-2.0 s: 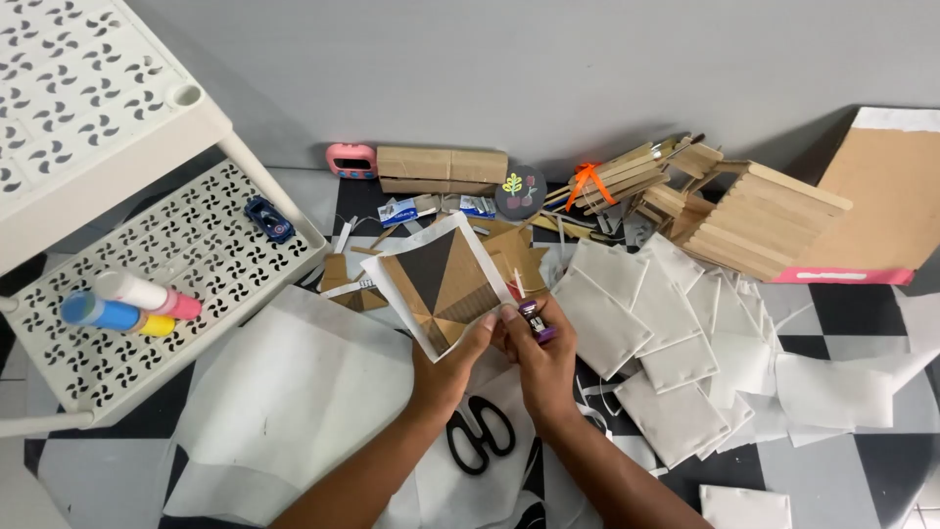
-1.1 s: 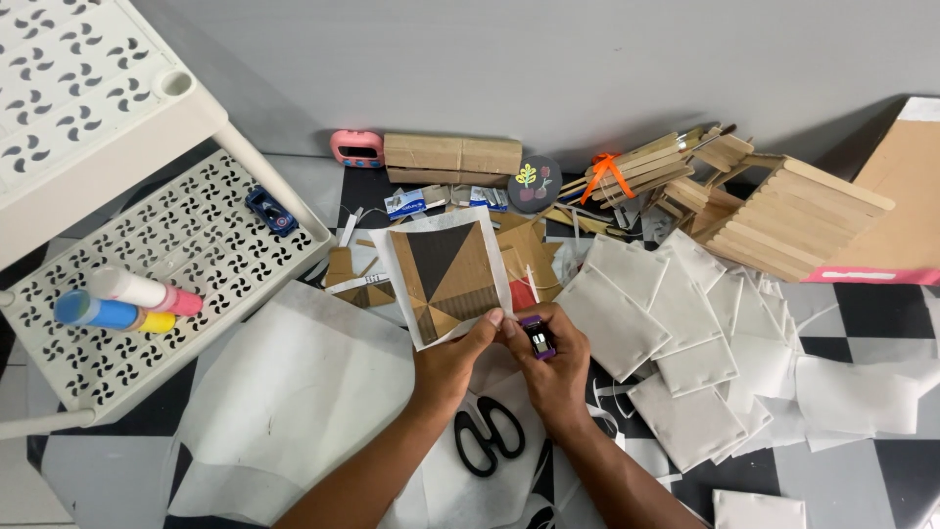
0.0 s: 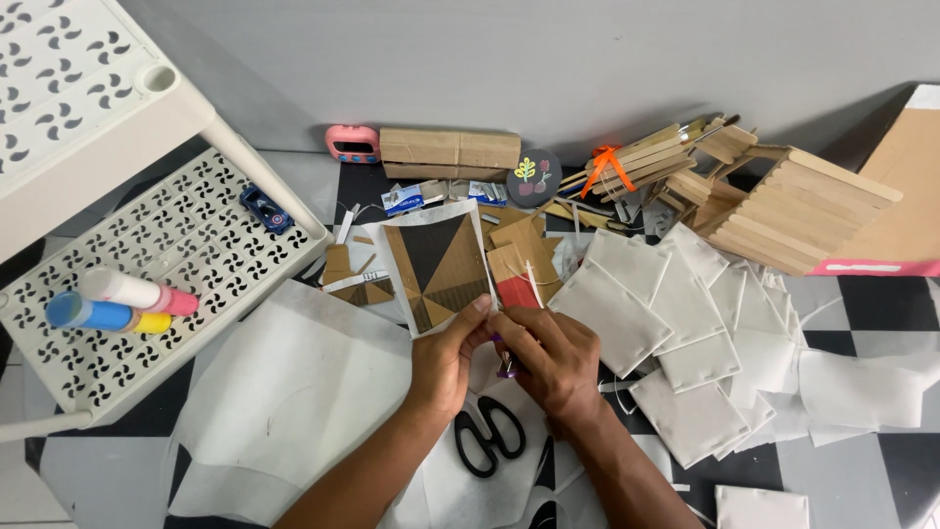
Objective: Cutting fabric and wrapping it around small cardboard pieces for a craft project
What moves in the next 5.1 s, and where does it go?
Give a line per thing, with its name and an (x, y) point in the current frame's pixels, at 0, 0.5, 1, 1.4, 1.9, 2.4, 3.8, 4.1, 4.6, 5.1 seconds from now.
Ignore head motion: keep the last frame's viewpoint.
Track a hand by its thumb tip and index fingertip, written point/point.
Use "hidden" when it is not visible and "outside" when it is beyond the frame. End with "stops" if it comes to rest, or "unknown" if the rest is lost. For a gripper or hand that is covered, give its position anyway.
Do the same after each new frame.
patterned cardboard square with white fabric cover: (438, 267) (438, 268) (439, 273) (444, 274) (472, 263) (464, 265) (471, 263) (467, 262) (470, 268) (464, 260)
small purple stapler: (507, 356) (507, 354) (538, 327) (534, 339) (528, 346) (531, 352) (517, 314) (515, 316) (512, 322) (504, 326)
left hand: (485, 300)/(494, 313) (485, 297)/(492, 306) (495, 307)/(501, 315) (497, 311)/(502, 318) (521, 309)/(509, 323) (497, 312)/(496, 319) (504, 307)/(499, 286) (501, 310)/(496, 288) (511, 313)/(502, 277) (492, 309)/(475, 258)
right hand: (501, 319)/(494, 327) (502, 323)/(489, 321) (496, 320)/(503, 317) (495, 322)/(500, 315) (525, 317)/(522, 316) (527, 331)/(520, 320) (514, 325)/(529, 294) (512, 329)/(524, 302) (504, 333)/(519, 307) (497, 337)/(511, 312)

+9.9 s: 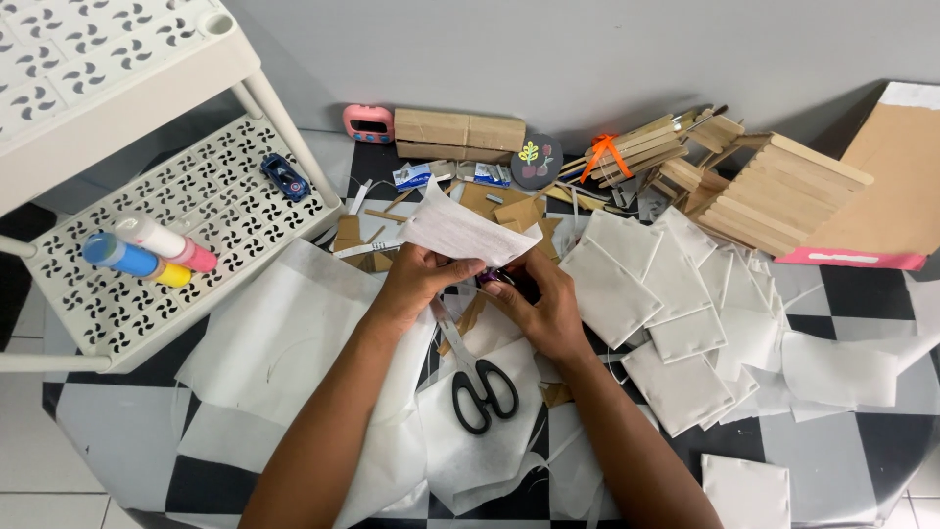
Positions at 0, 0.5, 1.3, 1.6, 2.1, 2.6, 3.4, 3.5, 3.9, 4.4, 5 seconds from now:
patterned cardboard square with white fabric cover: (464, 231) (465, 230) (466, 228) (465, 227) (488, 215) (484, 224) (465, 230) stops
small purple stapler: (493, 276) (495, 276) (495, 277) (496, 277) (557, 262) (560, 266) (559, 268) (559, 268) (557, 269) (558, 275) (551, 282)
left hand: (481, 262)/(478, 226) (481, 263)/(475, 222) (483, 262)/(475, 224) (484, 257)/(476, 236) (479, 264)/(473, 230) (503, 270)/(494, 253) (509, 269)/(501, 252) (508, 270)/(501, 250) (505, 271)/(498, 244) (503, 274)/(497, 244) (504, 280)/(498, 250)
right hand: (484, 283)/(501, 267) (484, 282)/(501, 265) (485, 285)/(500, 265) (484, 289)/(500, 266) (533, 258)/(546, 243) (526, 267)/(540, 256) (526, 264)/(540, 253) (528, 264)/(540, 254) (529, 264)/(530, 263) (521, 269)/(526, 259) (516, 274)/(534, 261)

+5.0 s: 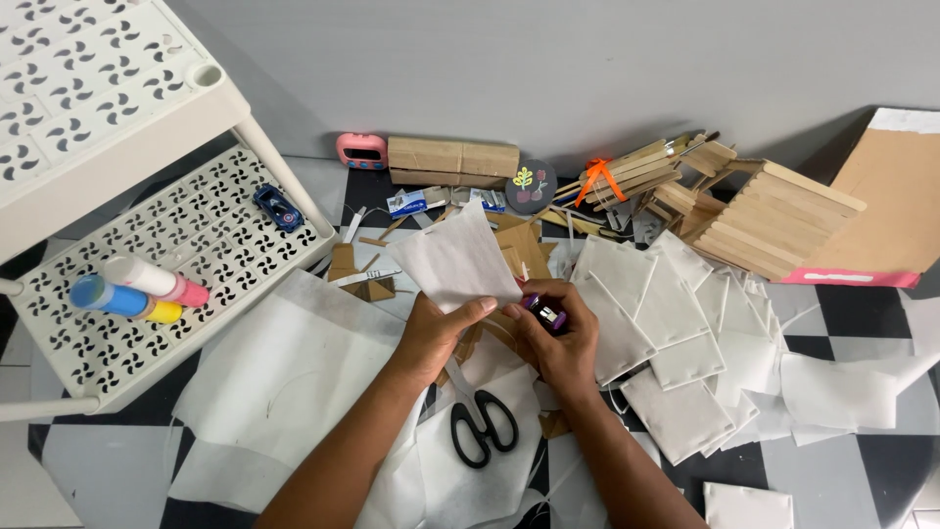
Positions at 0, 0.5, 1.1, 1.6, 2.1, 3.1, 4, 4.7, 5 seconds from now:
patterned cardboard square with white fabric cover: (460, 263) (464, 272) (475, 289) (475, 293) (463, 267) (460, 267) (452, 269) stops
small purple stapler: (546, 312) (563, 306) (560, 312) (559, 312) (567, 310) (558, 313) (521, 306) (520, 311) (539, 300)
left hand: (500, 310)/(493, 279) (500, 311)/(492, 268) (498, 329)/(497, 283) (502, 328)/(509, 293) (497, 310)/(491, 271) (500, 310)/(494, 279) (500, 306)/(481, 264) (498, 312)/(492, 276) (501, 302)/(485, 269)
right hand: (511, 304)/(529, 291) (524, 299)/(541, 292) (530, 313)/(533, 305) (531, 315)/(535, 306) (521, 301)/(541, 300) (517, 302)/(532, 299) (499, 331)/(518, 290) (501, 328)/(529, 297) (516, 310)/(545, 280)

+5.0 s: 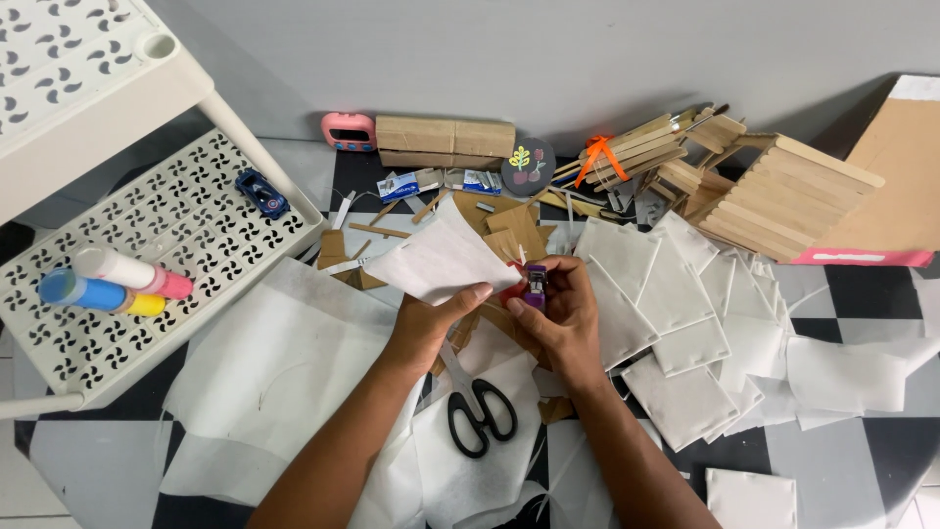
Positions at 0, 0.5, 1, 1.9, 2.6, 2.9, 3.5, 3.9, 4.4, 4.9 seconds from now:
patterned cardboard square with white fabric cover: (442, 259) (451, 259) (456, 271) (438, 257) (442, 264) (442, 263) (441, 256) (441, 255) (447, 256) (467, 253)
small purple stapler: (535, 288) (554, 278) (546, 284) (518, 291) (517, 295) (517, 296) (517, 300) (514, 300) (518, 295) (580, 289)
left hand: (494, 291)/(478, 256) (497, 304)/(485, 263) (500, 311)/(496, 268) (488, 295)/(482, 257) (493, 302)/(484, 261) (493, 300)/(483, 259) (487, 297)/(483, 257) (484, 296)/(486, 257) (489, 289)/(479, 247) (489, 291)/(474, 265)
right hand: (511, 300)/(541, 267) (528, 285)/(555, 257) (529, 293)/(542, 265) (514, 310)/(524, 274) (507, 307)/(522, 278) (505, 307)/(521, 277) (504, 311)/(518, 278) (502, 312)/(515, 278) (513, 296)/(517, 276) (535, 286)/(551, 268)

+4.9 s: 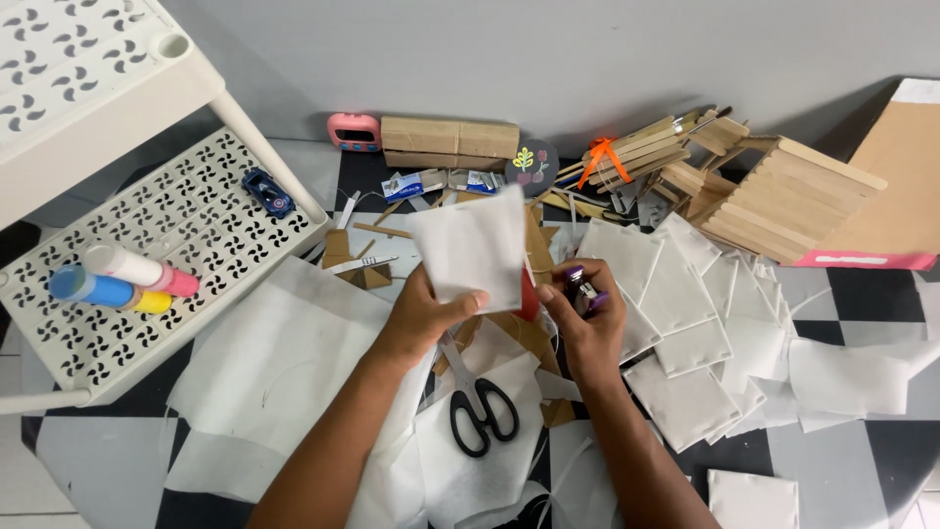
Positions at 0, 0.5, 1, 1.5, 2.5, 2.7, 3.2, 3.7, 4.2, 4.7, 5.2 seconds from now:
patterned cardboard square with white fabric cover: (472, 254) (518, 278) (496, 259) (486, 255) (455, 247) (458, 248) (462, 250) (456, 244) (465, 244) (469, 238) (466, 236)
small purple stapler: (583, 291) (590, 298) (570, 301) (582, 291) (544, 308) (544, 305) (546, 306) (539, 313) (530, 330) (507, 332) (510, 328)
left hand: (493, 292)/(478, 266) (457, 274)/(499, 265) (504, 308)/(482, 262) (490, 300)/(486, 266) (501, 292)/(485, 260) (504, 281)/(502, 291) (512, 283)/(506, 304) (499, 283)/(503, 298) (502, 296)/(501, 307) (490, 289)/(492, 293) (491, 293)/(492, 292)
right hand: (538, 287)/(554, 269) (570, 295)/(563, 281) (533, 290)/(541, 295) (545, 283)/(548, 279) (511, 303)/(521, 294) (517, 300)/(523, 292) (515, 295)/(520, 296) (505, 305)/(516, 294) (503, 303)/(512, 307) (506, 304)/(501, 309) (511, 301)/(503, 304)

